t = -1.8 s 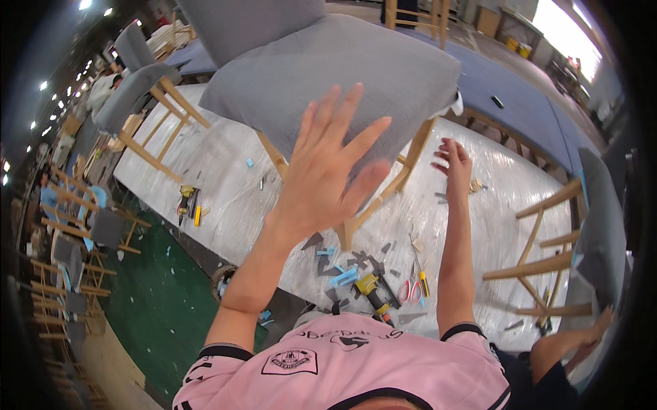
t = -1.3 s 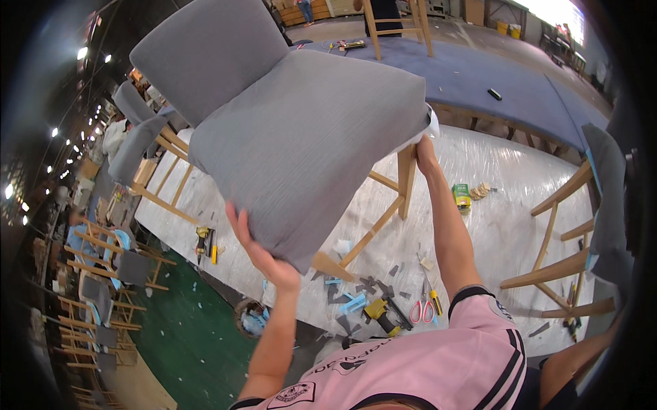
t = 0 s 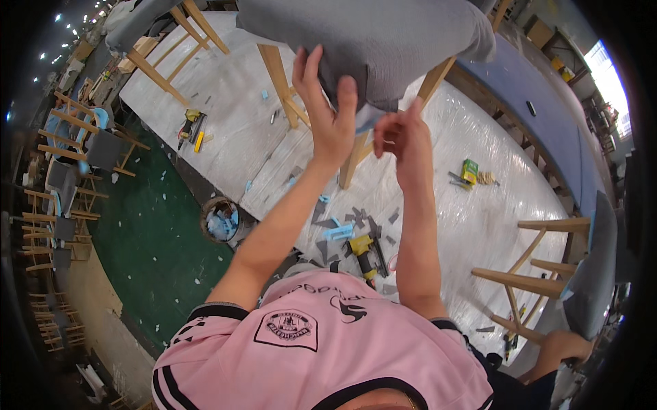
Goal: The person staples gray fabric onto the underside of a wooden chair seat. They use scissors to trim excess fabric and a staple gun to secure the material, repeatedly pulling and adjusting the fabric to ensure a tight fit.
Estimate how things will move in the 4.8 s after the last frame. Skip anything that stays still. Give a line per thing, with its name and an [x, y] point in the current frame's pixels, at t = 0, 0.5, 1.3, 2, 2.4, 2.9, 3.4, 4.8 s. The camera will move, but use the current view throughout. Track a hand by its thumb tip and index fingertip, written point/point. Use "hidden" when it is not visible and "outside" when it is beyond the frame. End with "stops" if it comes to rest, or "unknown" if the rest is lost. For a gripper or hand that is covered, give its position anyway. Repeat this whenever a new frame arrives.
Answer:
wooden chair with gray fabric cover: [359, 46] [366, 53] [364, 69] [398, 53] [385, 53] [362, 39] [333, 32] [369, 41]
left hand: [351, 76]/[324, 51] [345, 89]/[346, 115] [325, 133]/[334, 146] [373, 76]/[366, 21] [333, 1]/outside [414, 142]/[359, 92] [402, 103]/[316, 63] [356, 101]/[323, 89]
right hand: [404, 106]/[388, 126] [385, 94]/[363, 140] [360, 177]/[348, 193] [373, 120]/[363, 159] [377, 122]/[365, 158] [380, 120]/[371, 150] [536, 58]/[513, 19] [432, 83]/[437, 78]

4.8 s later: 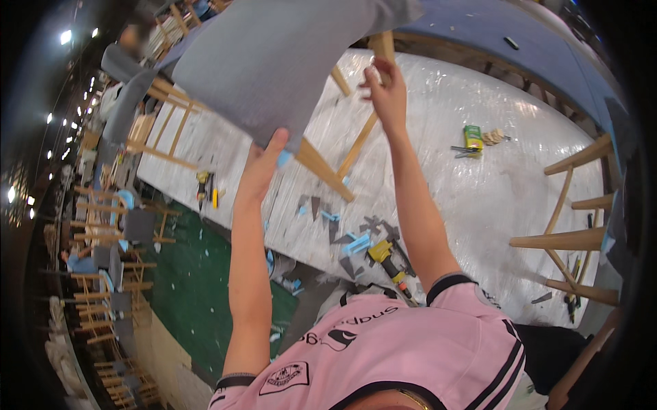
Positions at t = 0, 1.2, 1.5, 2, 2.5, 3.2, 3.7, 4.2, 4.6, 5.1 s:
wooden chair with gray fabric cover: [282, 67] [286, 49] [265, 49] [274, 45] [279, 54] [283, 94] [284, 86] [286, 81] stops
small wad of white stuffing: hidden [308, 169] [333, 198] [374, 177] [364, 161] [346, 135] [284, 134] [327, 124] [303, 117] [313, 112]
left hand: [282, 131]/[271, 125] [301, 123]/[293, 119] [303, 123]/[294, 119] [305, 121]/[293, 116] [292, 125]/[272, 116] [293, 127]/[284, 122] [286, 120]/[273, 122] [299, 122]/[288, 115] [294, 105]/[280, 106] [293, 107]/[274, 105]
right hand: [366, 71]/[374, 62] [310, 178]/[320, 188] [337, 204]/[343, 213] [366, 172]/[366, 182] [302, 130]/[304, 154] [339, 131]/[339, 124] [282, 139]/[279, 129] [325, 125]/[317, 121] [293, 126]/[295, 119] [305, 122]/[297, 112]

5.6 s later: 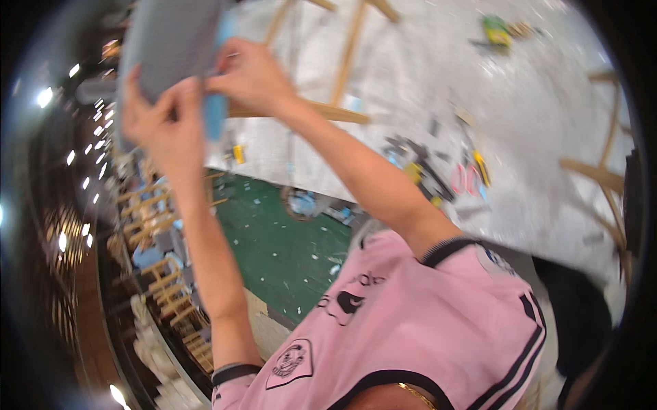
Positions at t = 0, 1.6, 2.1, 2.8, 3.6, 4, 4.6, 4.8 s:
wooden chair with gray fabric cover: [180, 46] [182, 72] [173, 47] [159, 48] [158, 51] [157, 52] [159, 47] [159, 43]
long yellow-handled screwdriver: [476, 156] [256, 66] [209, 72] [176, 99] [191, 92] [178, 83] [201, 76] [202, 89]
left hand: [190, 84]/[182, 83] [209, 91]/[202, 96] [189, 91]/[138, 85] [182, 83]/[142, 77] [178, 85]/[137, 79] [179, 84]/[136, 77] [185, 83]/[142, 79] [187, 83]/[143, 80]
right hand: [204, 85]/[218, 75] [284, 73]/[279, 66] [273, 62]/[272, 52] [260, 61]/[257, 53] [267, 61]/[264, 53] [253, 46]/[251, 34] [267, 57]/[274, 49] [262, 73]/[276, 70]

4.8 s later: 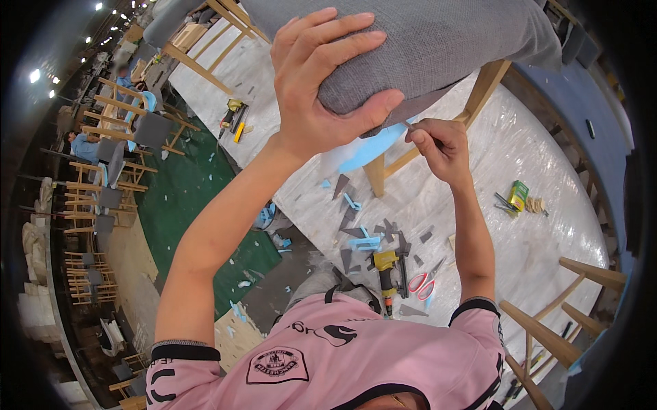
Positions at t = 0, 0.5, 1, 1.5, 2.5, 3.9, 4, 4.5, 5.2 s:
wooden chair with gray fabric cover: [436, 46] [434, 50] [404, 39] [397, 31] [388, 57] [405, 62] [405, 63] [396, 79] [393, 75]
long yellow-handled screwdriver: [412, 127] [407, 132] [444, 229] [444, 235] [447, 255] [447, 255] [447, 255] [441, 237] [427, 151]
left hand: [389, 93]/[379, 41] [389, 90]/[381, 40] [399, 97]/[341, 29] [376, 122]/[355, 55] [326, 131]/[330, 118] [388, 98]/[368, 45] [388, 99]/[363, 45] [388, 110]/[352, 49] [383, 116]/[339, 45]
right hand: [408, 135]/[410, 137] [407, 139]/[407, 148] [441, 232]/[440, 237] [395, 126]/[378, 155] [380, 150]/[379, 179] [373, 143]/[367, 172] [372, 149]/[364, 169] [441, 241]/[446, 235] [422, 154]/[419, 146]

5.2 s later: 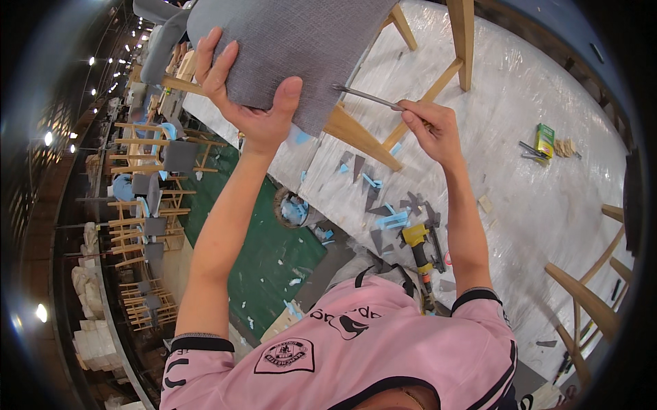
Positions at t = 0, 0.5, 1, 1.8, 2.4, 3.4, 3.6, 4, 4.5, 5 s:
wooden chair with gray fabric cover: [298, 46] [297, 41] [295, 33] [301, 48] [306, 37] [310, 39] [307, 30] [299, 20] [313, 17] [320, 16]
long yellow-handled screwdriver: [395, 107] [407, 107] [390, 100] [390, 93] [348, 70] [342, 79] [342, 85] [361, 81] [350, 77] [362, 54]
left hand: [309, 87]/[234, 47] [304, 86]/[232, 49] [309, 84]/[237, 48] [304, 87]/[228, 49] [309, 82]/[231, 45] [308, 71]/[239, 39] [309, 72]/[242, 38] [312, 65]/[244, 32] [308, 62]/[247, 37] [308, 63]/[251, 38]
right hand: [403, 112]/[400, 105] [410, 112]/[407, 104] [396, 107]/[392, 97] [393, 98]/[389, 88] [365, 79]/[363, 67] [367, 83]/[366, 74] [364, 92]/[364, 83] [388, 82]/[387, 71] [379, 72]/[380, 62] [390, 56]/[391, 42]

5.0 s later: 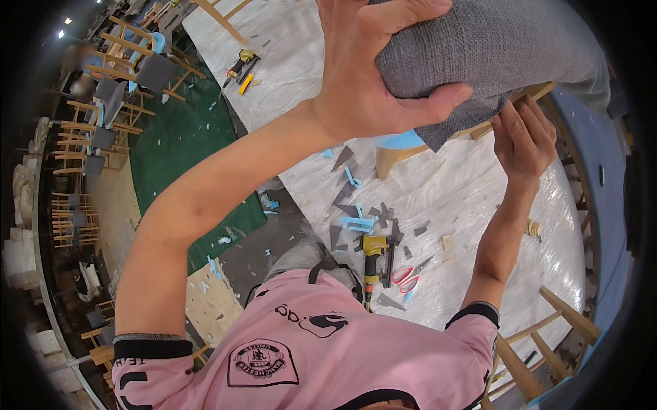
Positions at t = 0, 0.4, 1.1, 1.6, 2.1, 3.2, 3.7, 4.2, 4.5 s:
wooden chair with gray fabric cover: [498, 51] [508, 60] [493, 43] [496, 38] [486, 36] [450, 74] [482, 41] [440, 16] [422, 27]
long yellow-handled screwdriver: [503, 113] [484, 131] [448, 143] [433, 211] [439, 264] stops
left hand: [425, 64]/[424, 4] [431, 70]/[435, 2] [443, 92]/[430, 1] [448, 89]/outside [446, 86]/[424, 2] [513, 92]/[558, 20] [448, 95]/[491, 4] [386, 89]/[392, 97] [372, 93]/[383, 116]
right hand: [485, 107]/[497, 99] [444, 118]/[453, 116] [410, 136]/[410, 132] [429, 214]/[430, 210] [432, 127]/[402, 143] [421, 121]/[395, 148] [424, 115]/[400, 144] [441, 121]/[410, 151] [422, 129]/[400, 157]

